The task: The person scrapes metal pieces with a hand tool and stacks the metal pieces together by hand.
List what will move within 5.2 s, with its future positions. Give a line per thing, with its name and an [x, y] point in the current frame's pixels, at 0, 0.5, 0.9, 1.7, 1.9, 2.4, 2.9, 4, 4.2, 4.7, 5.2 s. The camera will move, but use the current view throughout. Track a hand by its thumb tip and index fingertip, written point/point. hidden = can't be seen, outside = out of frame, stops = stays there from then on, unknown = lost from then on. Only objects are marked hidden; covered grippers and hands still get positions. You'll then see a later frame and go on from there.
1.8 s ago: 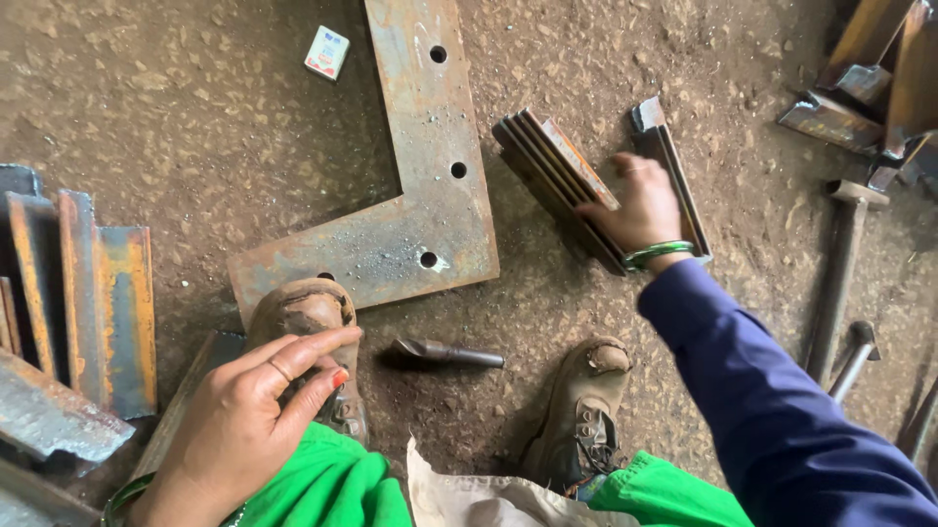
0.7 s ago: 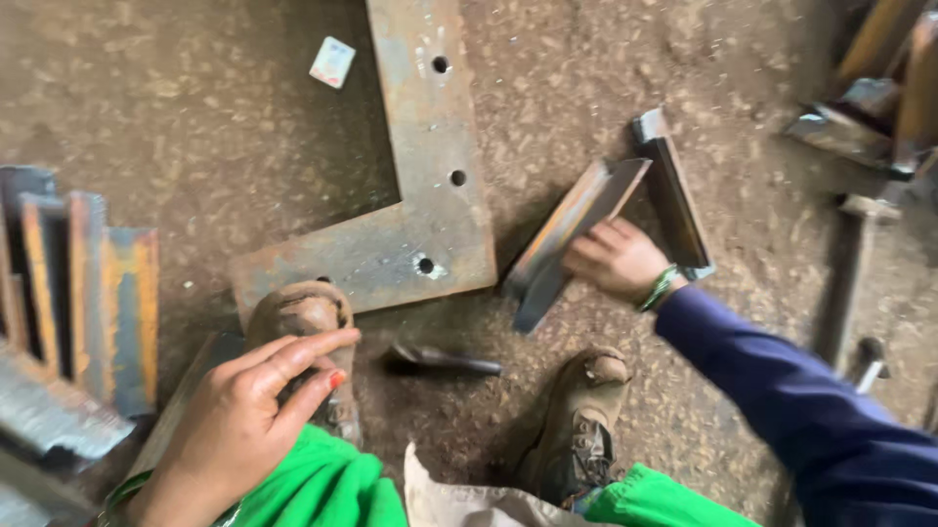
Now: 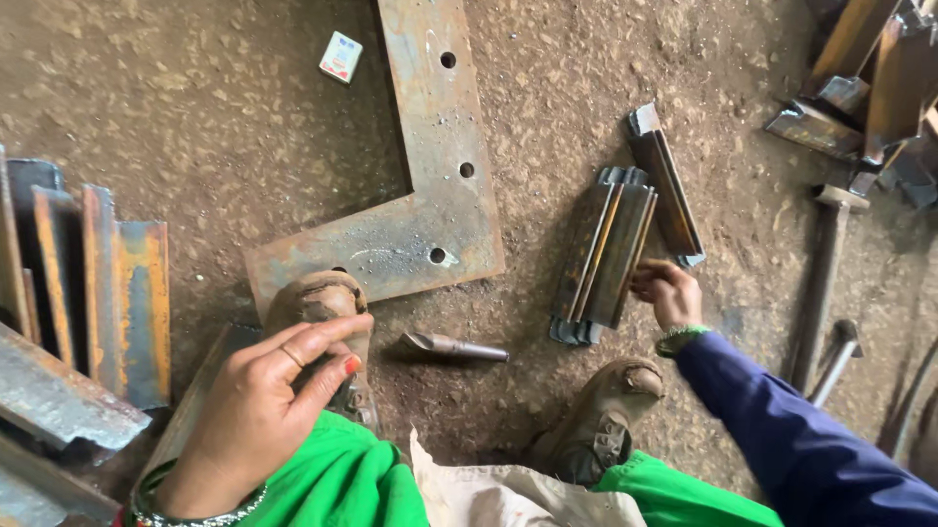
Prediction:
stack of nested steel angle pieces: [604, 255] [606, 242] [604, 226] [580, 187] stops
short dark steel angle piece: [667, 184] [667, 184] [667, 184] [653, 166] [653, 171] [654, 160] [620, 177] hidden hidden hidden hidden
steel chisel: [456, 348] [456, 348] [456, 348] [456, 348] [456, 348] [456, 348] [456, 348] [445, 350] [448, 360] [577, 122] [580, 121]
left hand: [348, 365]/[359, 322] [346, 369]/[355, 326] [321, 374]/[326, 325] [308, 369]/[315, 321] [305, 369]/[309, 323] [314, 359]/[315, 320] [327, 363]/[333, 319] [20, 499]/outside [54, 479]/[14, 452] [61, 447]/outside [114, 393]/[12, 378]
right hand: [645, 285]/[634, 269] [583, 246]/[624, 242] [593, 235]/[621, 218] [646, 184]/[671, 167] [659, 195]/[686, 174] [661, 184]/[679, 164] [632, 186]/[638, 167] [483, 367]/[487, 347] [483, 365]/[492, 344] [593, 110]/[624, 85] [594, 112]/[627, 89]

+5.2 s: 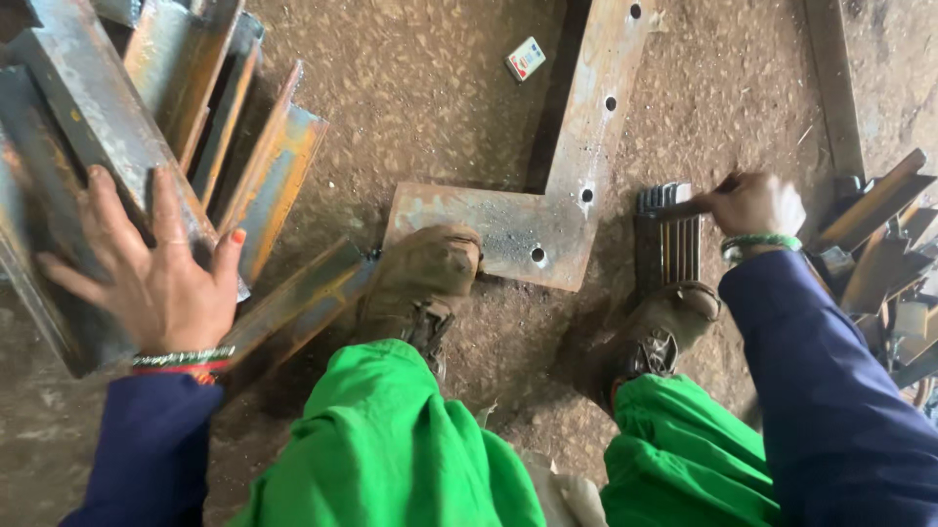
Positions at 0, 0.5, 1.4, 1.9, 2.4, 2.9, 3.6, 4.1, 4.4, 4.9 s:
steel chisel: [689, 206] [707, 181] [649, 253] [653, 235] [656, 259] [672, 231] [650, 247] [649, 226] [639, 257] [630, 252]
left hand: [240, 240]/[159, 179] [242, 230]/[160, 166] [251, 229]/[175, 166] [249, 234]/[175, 160] [252, 230]/[180, 161] [248, 221]/[176, 145] [251, 222]/[173, 152] [245, 226]/[169, 156] [244, 226]/[163, 159] [246, 222]/[163, 163]
right hand: [690, 205]/[718, 201] [704, 176]/[732, 175] [641, 264]/[655, 275] [643, 250]/[640, 261] [632, 271]/[634, 286] [654, 240]/[656, 250] [630, 262]/[631, 278] [641, 239]/[646, 251] [630, 262]/[636, 273] [617, 263]/[624, 275]

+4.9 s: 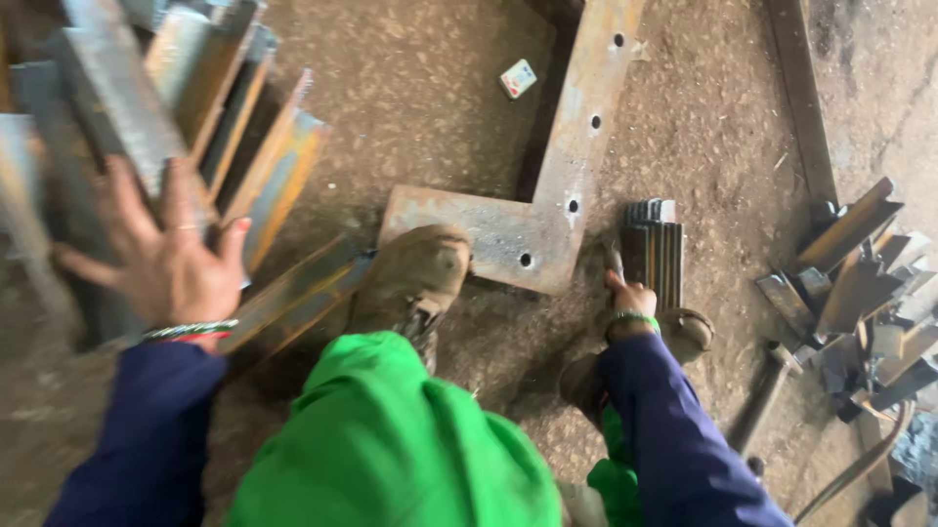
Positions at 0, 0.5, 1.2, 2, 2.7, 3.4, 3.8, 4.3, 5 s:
steel chisel: [614, 261] hidden hidden hidden [598, 483] [618, 407] [650, 394] [646, 390] [648, 384]
rusty notched steel angle piece: [300, 300] [300, 300] [213, 300] [211, 404] [621, 262] [549, 202] [594, 222] [645, 249] [641, 241]
left hand: [248, 226]/[174, 171] [180, 253]/[86, 215] [127, 380]/[127, 369] [140, 380]/[131, 373] [687, 217]/[645, 206] [489, 246]/[491, 236] [642, 316]/[642, 308] [685, 319]/[741, 295] [696, 296]/[729, 256]
right hand: [605, 271]/[611, 283] [482, 290]/[504, 290] [442, 298]/[464, 296] [520, 388]/[529, 385] [533, 408]/[531, 396] [530, 397]/[551, 381] [549, 379]/[559, 360] [538, 393]/[541, 361] [650, 279]/[669, 271]

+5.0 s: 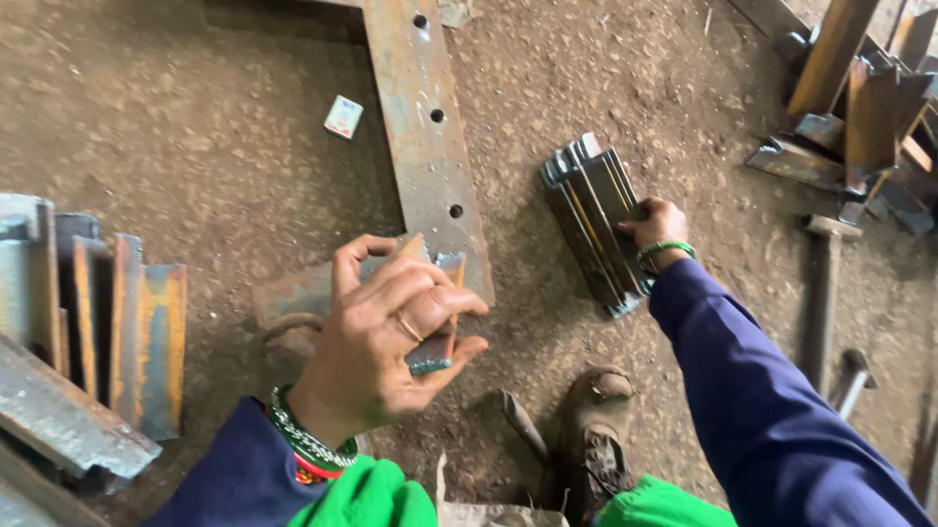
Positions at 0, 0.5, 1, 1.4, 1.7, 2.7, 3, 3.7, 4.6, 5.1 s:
steel chisel: [523, 425] [523, 425] [523, 447] [537, 433] [554, 403] [388, 433] outside outside hidden outside
rusty notched steel angle piece: [432, 300] [416, 321] [419, 354] [434, 379] [414, 354] [346, 341] [329, 355] [310, 384] [292, 384] [308, 402]
left hand: [486, 343]/[472, 303] [450, 317]/[457, 295] [454, 354]/[469, 257] [474, 380]/[510, 284] [422, 390]/[463, 259] [384, 376]/[356, 262] [365, 383]/[320, 284] [327, 422]/[274, 324] [304, 431]/[264, 331] [371, 456]/[366, 418]
right hand: [622, 228]/[640, 207] [611, 225]/[631, 200] [536, 414]/[560, 404] [539, 428]/[556, 403] [541, 342]/[552, 329] [412, 285]/[452, 271] [496, 239]/[532, 220] [474, 271]/[493, 254] [501, 256]/[531, 240] [405, 283]/[443, 266]

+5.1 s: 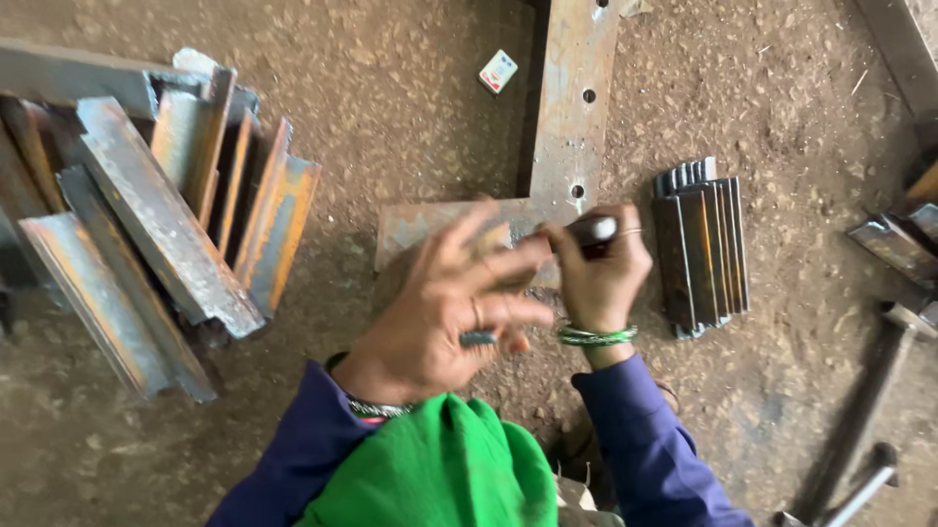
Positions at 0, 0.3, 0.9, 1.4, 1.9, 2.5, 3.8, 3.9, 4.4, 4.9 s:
steel chisel: [575, 234] [573, 245] [556, 248] [571, 244] [592, 240] [567, 241] [568, 227] [590, 222] [618, 244] [578, 259]
rusty notched steel angle piece: [491, 278] [503, 276] [505, 286] [504, 285] [514, 283] [522, 295] stops
left hand: [526, 337]/[541, 302] [519, 365]/[532, 344] [507, 360]/[530, 349] [513, 360]/[534, 352] [509, 358]/[534, 353] [526, 362]/[554, 377] [539, 355]/[549, 332] [551, 359]/[555, 338] [539, 404]/[520, 397] [540, 402]/[524, 394]
right hand: [547, 222]/[586, 218] [561, 220]/[600, 243] [546, 220]/[579, 237] [562, 228]/[598, 249] [589, 219]/[615, 239] [550, 253]/[574, 228] [563, 225]/[586, 204] [586, 217]/[612, 195] [610, 238]/[649, 225] [565, 253]/[596, 246]

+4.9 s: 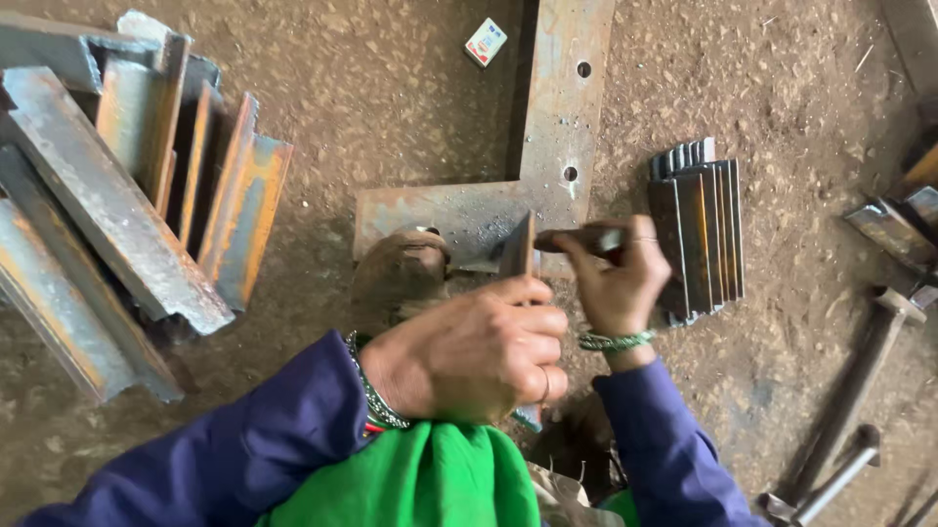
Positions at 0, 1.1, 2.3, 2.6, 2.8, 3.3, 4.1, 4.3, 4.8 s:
steel chisel: [579, 240] [580, 189] [586, 231] [571, 218] [587, 249] [579, 239] [596, 249] [576, 242] [582, 243]
rusty notched steel angle piece: [520, 278] [447, 209] [494, 252] [507, 249] [511, 252] [529, 249] [524, 248] [526, 247] [515, 241]
left hand: [536, 399]/[519, 389] [402, 247]/[409, 223] [486, 320]/[498, 313] [493, 327]/[497, 321] [497, 323]/[494, 320] [538, 334]/[515, 333] [537, 327]/[520, 327] [527, 320]/[515, 319] [532, 319]/[525, 309]
right hand: [564, 233]/[599, 227] [584, 187]/[604, 167] [588, 234]/[603, 221] [576, 217]/[585, 203] [604, 268]/[613, 252] [593, 239]/[594, 234] [616, 260]/[621, 243] [571, 254]/[587, 245] [575, 242]/[597, 238]

